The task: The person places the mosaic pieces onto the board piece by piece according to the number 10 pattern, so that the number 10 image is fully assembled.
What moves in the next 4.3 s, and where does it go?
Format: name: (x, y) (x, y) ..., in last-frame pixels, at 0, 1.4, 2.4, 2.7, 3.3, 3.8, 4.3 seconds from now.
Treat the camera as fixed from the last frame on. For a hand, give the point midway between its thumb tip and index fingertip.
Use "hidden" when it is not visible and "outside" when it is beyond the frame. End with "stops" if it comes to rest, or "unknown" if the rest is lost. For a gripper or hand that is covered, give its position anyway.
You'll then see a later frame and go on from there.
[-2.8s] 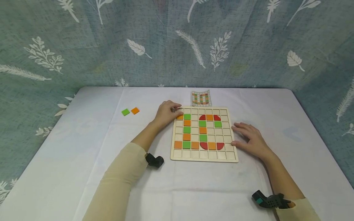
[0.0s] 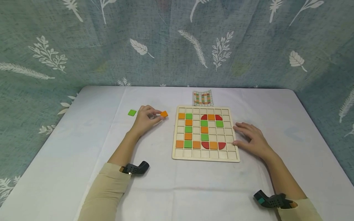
orange square tile: (164, 114) (213, 124) (220, 130) stops
left hand: (156, 116) (204, 125) (212, 128) (213, 131) (201, 125) (182, 123) (161, 117)

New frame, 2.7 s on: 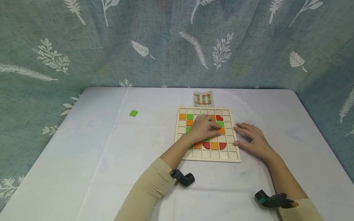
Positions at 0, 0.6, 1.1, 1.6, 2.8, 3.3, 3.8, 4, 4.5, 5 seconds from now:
green square tile: (133, 114) (133, 114) (133, 114) (133, 114) (136, 115) (143, 123) (150, 128) (155, 129) (166, 132) (178, 134)
left hand: (214, 131) (202, 125) (183, 123) (162, 118) (129, 115) (135, 123) (144, 129) (148, 130) (160, 133) (171, 135)

